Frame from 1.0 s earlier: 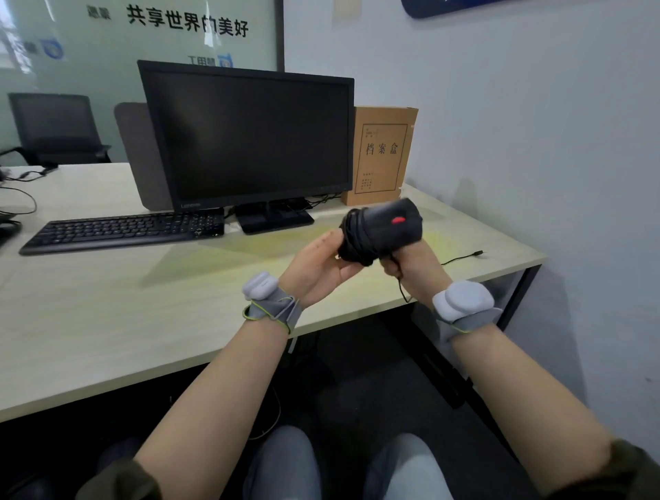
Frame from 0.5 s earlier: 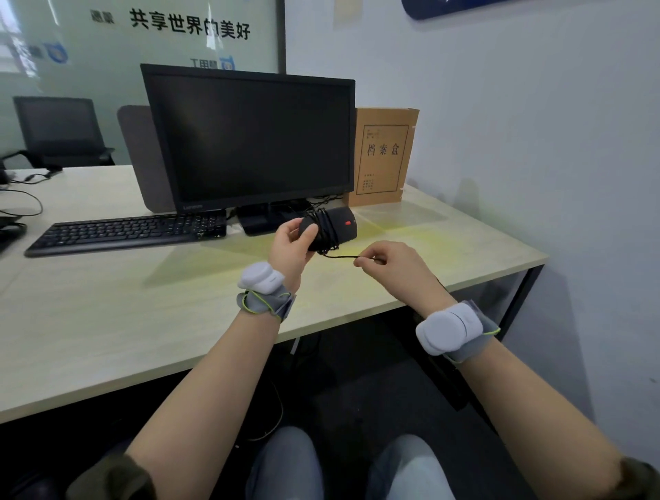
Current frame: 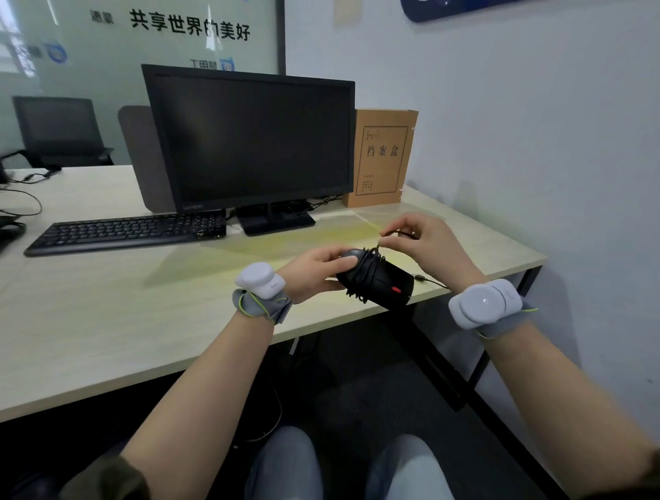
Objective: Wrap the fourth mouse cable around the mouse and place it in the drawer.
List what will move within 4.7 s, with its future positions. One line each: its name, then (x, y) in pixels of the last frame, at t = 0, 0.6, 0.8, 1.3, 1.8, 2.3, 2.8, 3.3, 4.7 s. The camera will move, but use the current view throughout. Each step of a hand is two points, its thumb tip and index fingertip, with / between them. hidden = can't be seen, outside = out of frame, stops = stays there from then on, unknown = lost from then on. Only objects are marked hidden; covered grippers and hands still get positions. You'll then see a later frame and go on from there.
black wired mouse with red scroll wheel: (376, 278) (363, 220) (344, 235) (367, 276) (388, 253) (345, 238) (294, 276) (140, 398) (91, 491)
left hand: (353, 259)/(366, 254) (337, 226)/(343, 219) (328, 227)/(324, 219) (348, 253)/(359, 248) (350, 243)/(368, 236) (327, 234)/(326, 225) (274, 265)/(280, 256) (123, 378)/(137, 376) (101, 498)/outside
right hand: (378, 240)/(381, 238) (362, 270)/(355, 284) (360, 271)/(349, 281) (361, 249)/(370, 248) (388, 244)/(385, 230) (335, 285)/(326, 273) (273, 320)/(266, 319) (143, 458)/(133, 468) outside

